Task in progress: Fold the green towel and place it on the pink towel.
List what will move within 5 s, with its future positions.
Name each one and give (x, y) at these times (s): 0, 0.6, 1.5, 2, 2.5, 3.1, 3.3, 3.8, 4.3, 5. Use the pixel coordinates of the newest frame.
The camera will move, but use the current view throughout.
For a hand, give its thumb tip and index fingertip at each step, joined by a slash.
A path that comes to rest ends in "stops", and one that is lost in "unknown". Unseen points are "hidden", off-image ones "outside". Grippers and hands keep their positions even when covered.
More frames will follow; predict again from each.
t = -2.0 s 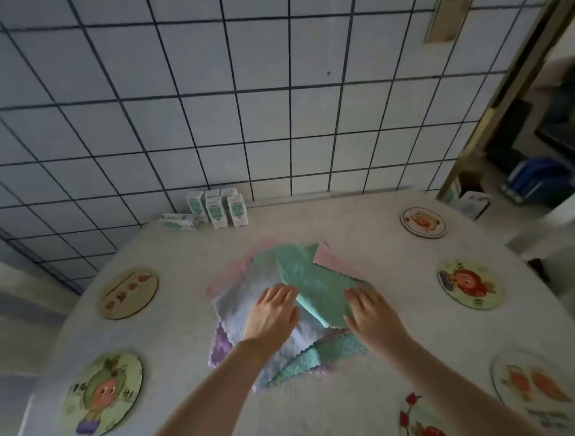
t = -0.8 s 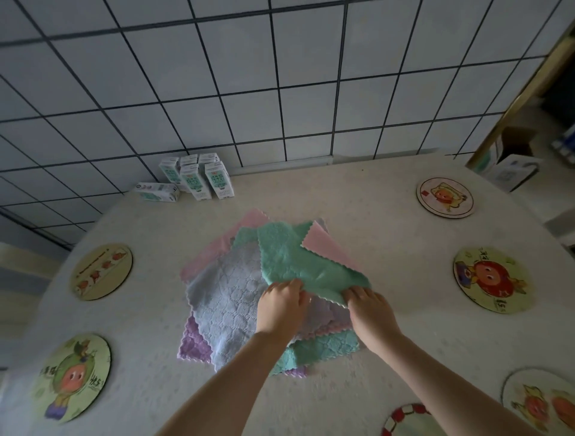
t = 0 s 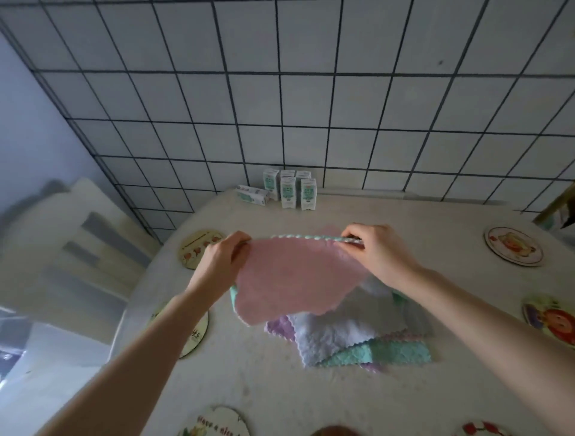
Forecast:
green and pink towel: (295, 274) (183, 273) (201, 386) (203, 354) (208, 350) (199, 344) (204, 347) (206, 350) (204, 349) (184, 414)
left hand: (246, 246)/(250, 243) (111, 268)/(114, 261) outside (142, 347)/(144, 344) (149, 340)/(150, 338) (196, 389)/(199, 356) (209, 413)/(203, 368) (159, 427)/(145, 393) (161, 424)/(146, 388) outside/(213, 419)
right hand: (337, 244)/(342, 243) (256, 249)/(236, 237) outside/(260, 427) (259, 323)/(259, 323) (260, 313)/(263, 316) (234, 364)/(221, 338) (233, 391)/(215, 363) (282, 398)/(256, 369) (267, 376)/(252, 363) (240, 418)/(208, 409)

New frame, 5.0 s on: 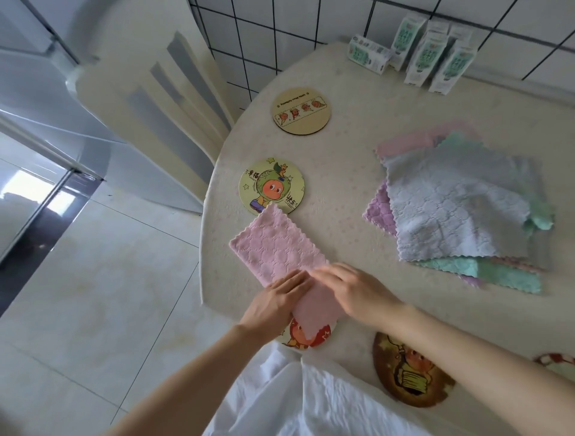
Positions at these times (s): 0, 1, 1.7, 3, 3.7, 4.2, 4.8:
green and pink towel: (286, 265) (269, 259) (270, 255) (275, 252) (275, 236) (298, 123) (302, 111)
left hand: (295, 303)/(312, 276) (252, 257)/(258, 271) (228, 246)/(226, 247) (253, 272)/(237, 246) (244, 241)/(242, 236) (267, 126)/(264, 125) (274, 107)/(270, 101)
right hand: (343, 284)/(312, 268) (284, 247)/(301, 247) (280, 219)/(286, 218) (302, 254)/(308, 235) (305, 238)/(309, 233) (329, 123)/(334, 118) (330, 112)/(331, 112)

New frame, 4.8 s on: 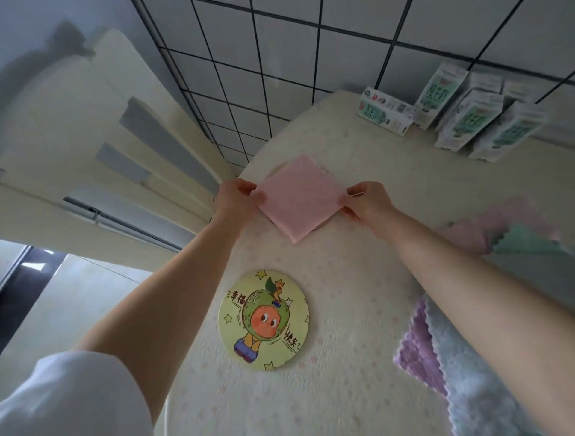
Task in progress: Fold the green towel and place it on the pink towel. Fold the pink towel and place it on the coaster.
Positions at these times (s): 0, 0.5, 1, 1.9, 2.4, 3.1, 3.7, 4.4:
purple and grey towel: (508, 360) (508, 360) (508, 360) (529, 346) (533, 340) (432, 320) outside outside
left hand: (263, 194)/(257, 187) (256, 219)/(257, 207) (378, 357)/(383, 343) outside/(524, 399) (480, 361)/(481, 358) (328, 341)/(354, 301) outside outside
right hand: (339, 199)/(340, 197) (385, 249)/(379, 239) (490, 401)/(480, 386) outside outside outside outside outside

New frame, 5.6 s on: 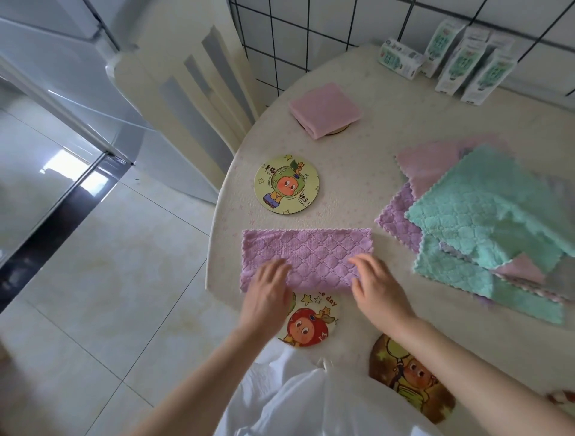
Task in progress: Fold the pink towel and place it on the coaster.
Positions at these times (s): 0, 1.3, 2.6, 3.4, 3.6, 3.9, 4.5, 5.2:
purple and grey towel: (307, 259) (309, 267) (295, 279) (286, 273) (287, 271) (285, 271) (288, 273) (283, 183)
left hand: (288, 284)/(290, 263) (285, 306)/(276, 273) (278, 310)/(286, 308) (255, 266)/(252, 274) (248, 263)/(245, 269) (247, 261)/(243, 262) (253, 264)/(249, 262) (252, 177)/(250, 173)
right hand: (356, 277)/(352, 258) (364, 311)/(348, 306) (334, 279)/(321, 279) (302, 248)/(314, 254) (300, 243)/(306, 244) (301, 243)/(315, 244) (314, 271)/(327, 271) (316, 194)/(313, 189)

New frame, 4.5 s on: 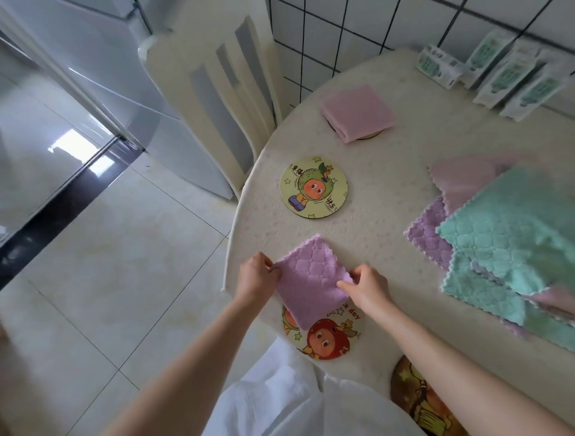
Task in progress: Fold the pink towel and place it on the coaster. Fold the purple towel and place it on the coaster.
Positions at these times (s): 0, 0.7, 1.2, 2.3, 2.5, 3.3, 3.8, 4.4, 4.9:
purple and grey towel: (312, 281) (313, 188) stops
green and pink towel: (517, 232) (517, 232) (517, 232) (517, 232) (516, 228) (545, 206) (485, 167) (367, 296) (366, 312)
left hand: (275, 268)/(270, 266) (281, 177)/(278, 173) (282, 173)/(275, 167) (488, 278)/(503, 263) (516, 287)/(546, 269) (506, 188)/(525, 177) (472, 131)/(497, 112) (297, 342)/(319, 328) (292, 352)/(306, 342)
right hand: (339, 282)/(352, 282) (346, 201)/(343, 195) (344, 195)/(351, 198) (559, 310)/(552, 286) (562, 314)/(566, 303) outside outside (465, 381)/(463, 381) (453, 412)/(459, 410)

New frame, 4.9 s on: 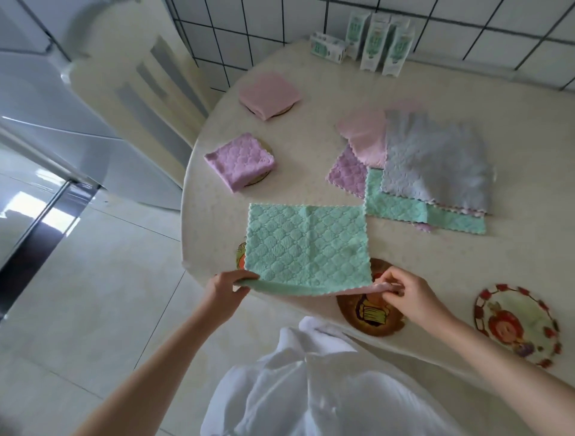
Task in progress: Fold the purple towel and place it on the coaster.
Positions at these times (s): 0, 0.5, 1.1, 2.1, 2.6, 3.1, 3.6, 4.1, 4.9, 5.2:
green and pink towel: (308, 249) (308, 241) (306, 241) (305, 234) (305, 235) (306, 232) (302, 256) (302, 265) (286, 253) (282, 253)
left hand: (247, 289)/(256, 277) (251, 223)/(257, 222) (251, 211)/(254, 215) (305, 266)/(311, 239) (271, 275)/(268, 252) (272, 271)/(264, 245) (327, 304)/(326, 278) (328, 303)/(327, 283) (273, 264)/(281, 262) (271, 260)/(282, 264)
right hand: (381, 295)/(380, 289) (371, 224)/(369, 219) (360, 209)/(366, 213) (348, 258)/(330, 239) (378, 279)/(349, 261) (371, 258)/(351, 253) (355, 311)/(336, 303) (365, 259)/(321, 258) (310, 240)/(321, 242) (300, 234)/(315, 234)

